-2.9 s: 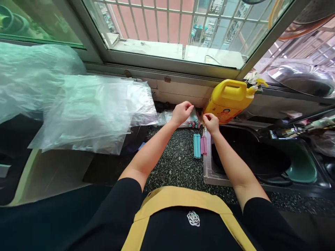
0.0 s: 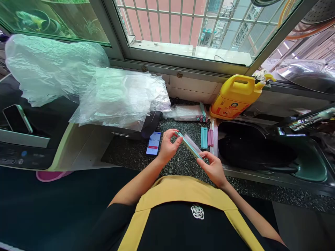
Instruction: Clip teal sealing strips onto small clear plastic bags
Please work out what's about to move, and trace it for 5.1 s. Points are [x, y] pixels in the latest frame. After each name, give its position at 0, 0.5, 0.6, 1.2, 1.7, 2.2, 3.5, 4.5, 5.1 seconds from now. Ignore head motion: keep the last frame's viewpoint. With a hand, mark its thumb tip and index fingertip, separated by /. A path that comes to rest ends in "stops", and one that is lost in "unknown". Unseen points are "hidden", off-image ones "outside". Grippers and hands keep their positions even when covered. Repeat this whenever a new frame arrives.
teal sealing clip: [191, 146] [187, 146] [186, 146] [183, 143] [181, 142] [182, 143] [182, 142] stops
small clear plastic bag: [192, 144] [187, 145] [186, 146] [179, 146] [178, 146] [179, 150] stops
left hand: [181, 137]/[179, 137] [176, 132]/[175, 139] [177, 132]/[174, 139] [178, 131]/[174, 139] [172, 130]/[179, 139] [177, 132]/[177, 143] [175, 131]/[177, 140] [174, 127]/[182, 136] [174, 127]/[180, 136]
right hand: [198, 158]/[198, 157] [196, 154]/[196, 152] [198, 150]/[198, 147] [182, 143]/[184, 143] [184, 146]/[185, 146] [185, 148]/[186, 148] [184, 146]/[186, 147] [185, 143]/[186, 144] [184, 143]/[185, 144]

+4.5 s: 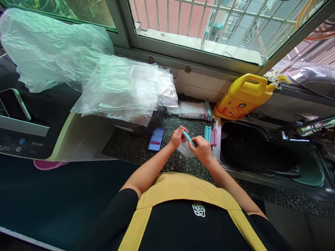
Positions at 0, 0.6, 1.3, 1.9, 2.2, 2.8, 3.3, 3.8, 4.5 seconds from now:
teal sealing clip: [188, 138] [188, 138] [190, 137] [196, 145] [199, 146] [203, 146] [203, 144] [204, 145] [205, 146]
left hand: [181, 124]/[187, 133] [180, 124]/[185, 134] [178, 124]/[183, 134] [173, 122]/[180, 132] [171, 122]/[178, 131] [169, 121]/[177, 129] [169, 121]/[177, 128] [170, 121]/[179, 129] [171, 121]/[180, 130]
right hand: [190, 141]/[191, 142] [189, 141]/[191, 142] [193, 141]/[193, 141] [201, 145]/[201, 145] [207, 147]/[208, 146] [213, 151]/[217, 148] [209, 149]/[211, 147] [201, 146]/[203, 143] [201, 145]/[203, 144]

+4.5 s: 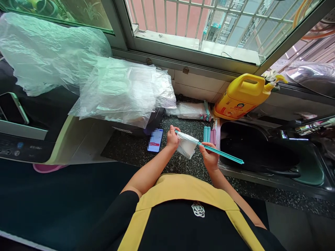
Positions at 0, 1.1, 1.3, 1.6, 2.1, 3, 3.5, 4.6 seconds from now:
teal sealing clip: [204, 146] [217, 140] [211, 143] [206, 147] [206, 148] [205, 147] [198, 146] [190, 141]
left hand: [170, 122]/[178, 131] [168, 123]/[179, 131] [167, 123]/[178, 130] [166, 121]/[177, 128] [173, 123]/[178, 131] [172, 124]/[178, 131] [175, 124]/[180, 133] [177, 124]/[181, 133]
right hand: [200, 145]/[201, 144] [212, 140]/[214, 138] [207, 143]/[209, 142] [202, 146]/[203, 145] [201, 147]/[202, 146] [208, 150]/[212, 149] [204, 150]/[205, 149] [196, 149]/[195, 146]

